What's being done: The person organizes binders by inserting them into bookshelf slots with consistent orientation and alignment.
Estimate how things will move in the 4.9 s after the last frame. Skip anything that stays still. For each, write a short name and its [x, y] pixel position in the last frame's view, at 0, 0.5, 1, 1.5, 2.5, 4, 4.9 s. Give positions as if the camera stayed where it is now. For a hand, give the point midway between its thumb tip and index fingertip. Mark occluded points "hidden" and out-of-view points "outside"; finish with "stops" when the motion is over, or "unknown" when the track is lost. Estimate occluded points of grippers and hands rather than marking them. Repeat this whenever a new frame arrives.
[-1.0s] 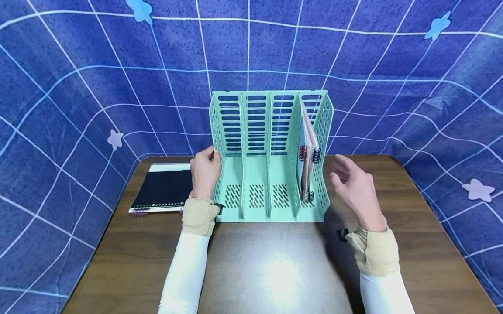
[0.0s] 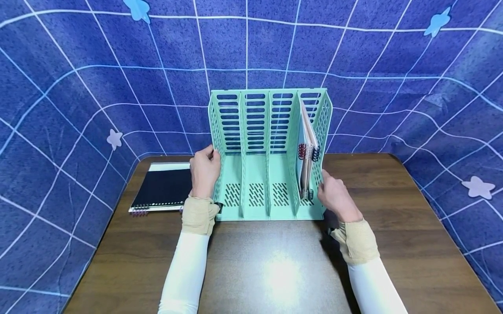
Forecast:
black spiral notebook: [165, 188] [165, 188] [165, 188] [170, 183] [175, 182] [171, 173] [161, 166]
left hand: [212, 154] [203, 147] [182, 184] [187, 194] [194, 188] [163, 174] [135, 162]

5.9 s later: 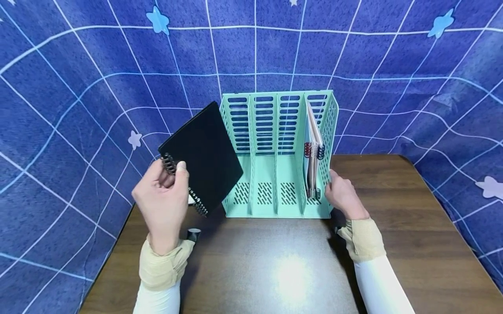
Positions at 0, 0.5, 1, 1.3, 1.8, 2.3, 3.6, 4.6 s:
black spiral notebook: [204, 159] [238, 156] [268, 152] [279, 149] [283, 146] [283, 145] [280, 149] [280, 151]
left hand: [176, 162] [213, 158] [250, 153] [266, 149] [272, 145] [272, 144] [273, 150] [275, 159]

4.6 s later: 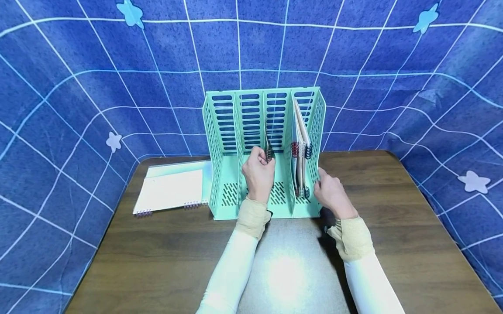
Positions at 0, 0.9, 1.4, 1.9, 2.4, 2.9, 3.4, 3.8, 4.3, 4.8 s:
left hand: [262, 159] [261, 158] [263, 152] [253, 148] [197, 162] [177, 179] [183, 196] [178, 198] stops

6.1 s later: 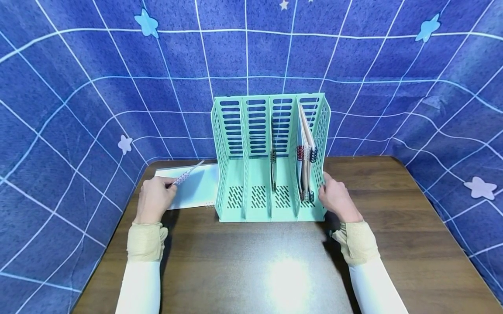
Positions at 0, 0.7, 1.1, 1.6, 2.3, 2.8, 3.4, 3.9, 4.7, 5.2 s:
pale lavender notebook with purple rings: [182, 177] [180, 172] [178, 170] [178, 164] [183, 158] [219, 160] [257, 162] [275, 160] [287, 159] [285, 160]
left hand: [171, 184] [167, 178] [165, 173] [157, 165] [161, 167] [199, 165] [236, 169] [256, 163] [270, 159] [270, 164]

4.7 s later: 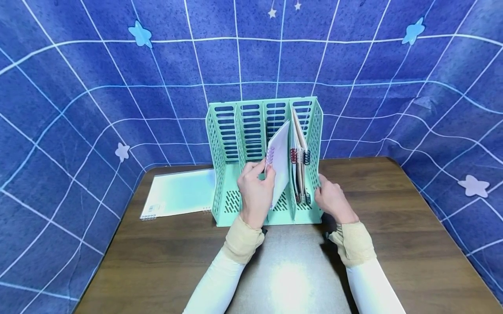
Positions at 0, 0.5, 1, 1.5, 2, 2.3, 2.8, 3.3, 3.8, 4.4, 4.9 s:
left hand: [263, 162] [264, 167] [264, 173] [264, 178] [263, 176] [263, 174] [261, 172] [264, 170] [257, 171] [212, 155] [196, 171]

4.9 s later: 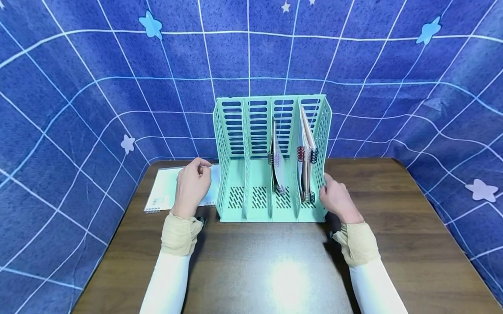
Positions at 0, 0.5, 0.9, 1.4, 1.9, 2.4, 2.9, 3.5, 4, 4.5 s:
light blue translucent notebook: [170, 188] [170, 188] [170, 188] [181, 184] [182, 185] [181, 183] [180, 174] [177, 163] [174, 162] [173, 158]
left hand: [202, 166] [205, 186] [211, 199] [208, 196] [207, 197] [203, 194] [184, 186] [167, 165] [148, 156] [140, 163]

